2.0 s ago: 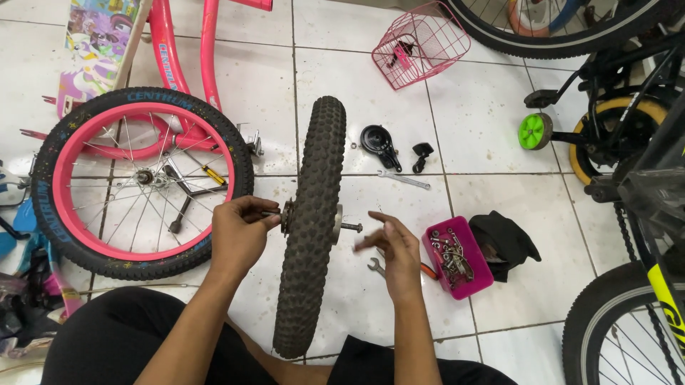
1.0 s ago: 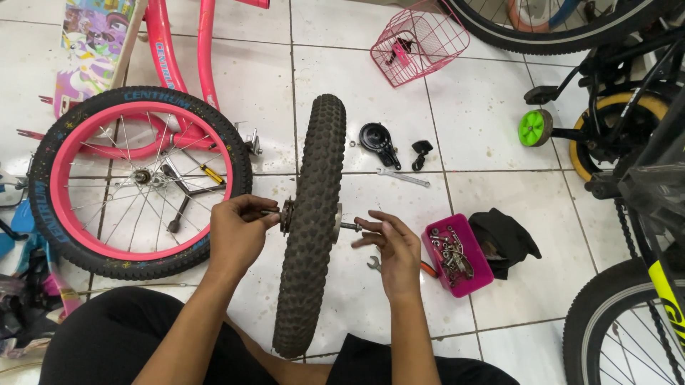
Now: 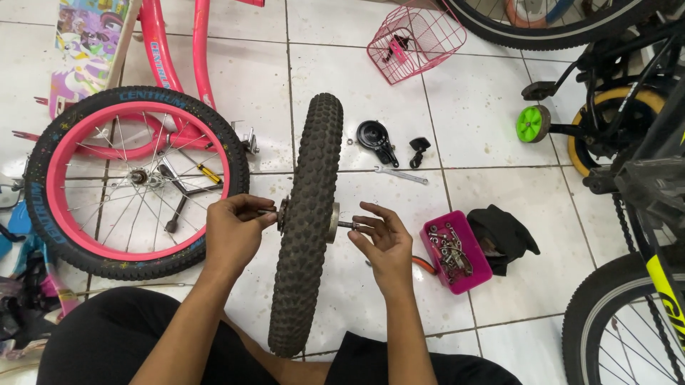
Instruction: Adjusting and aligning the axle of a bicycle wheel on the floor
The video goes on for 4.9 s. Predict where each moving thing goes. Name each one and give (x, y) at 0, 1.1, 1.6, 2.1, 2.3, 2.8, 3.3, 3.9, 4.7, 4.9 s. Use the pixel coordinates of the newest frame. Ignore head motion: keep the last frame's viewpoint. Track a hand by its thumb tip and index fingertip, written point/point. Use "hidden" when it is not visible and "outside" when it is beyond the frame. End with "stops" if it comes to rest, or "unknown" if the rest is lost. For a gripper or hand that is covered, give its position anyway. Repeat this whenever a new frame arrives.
right hand: (347, 234)/(363, 208) (348, 227)/(360, 211) (357, 224)/(360, 217) (356, 229)/(364, 216) (345, 232)/(361, 213) (346, 231)/(357, 212) (358, 224)/(360, 217) (345, 231)/(362, 209) (353, 225)/(358, 219) (345, 230)/(362, 211)

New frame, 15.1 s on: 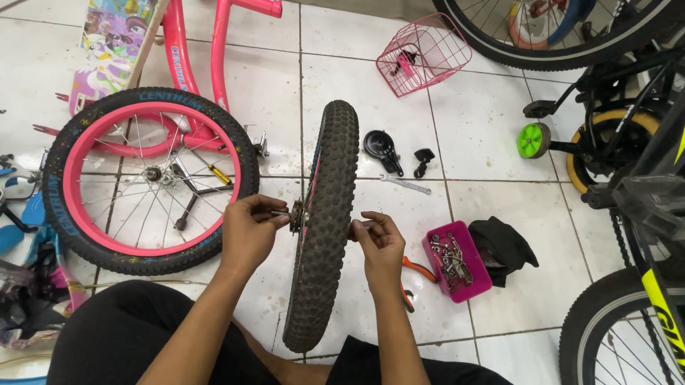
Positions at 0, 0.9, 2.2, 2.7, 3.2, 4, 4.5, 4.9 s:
right hand: (355, 224)/(361, 215) (350, 227)/(357, 216) (349, 230)/(360, 213) stops

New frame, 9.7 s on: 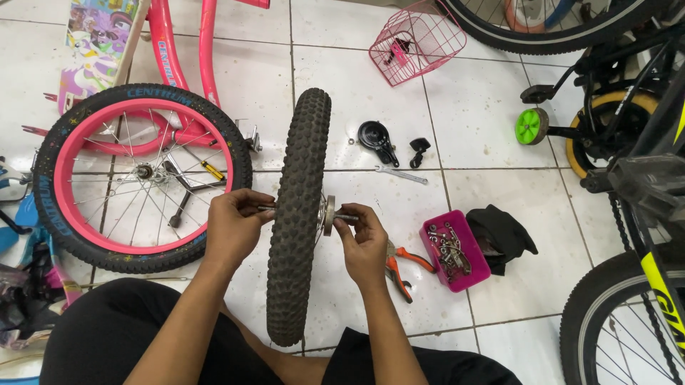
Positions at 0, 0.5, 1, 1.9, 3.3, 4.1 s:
bicycle wheel with knobby black tire and pink rim: (299, 214) (302, 214) (301, 215) (298, 215) (315, 215) (316, 216)

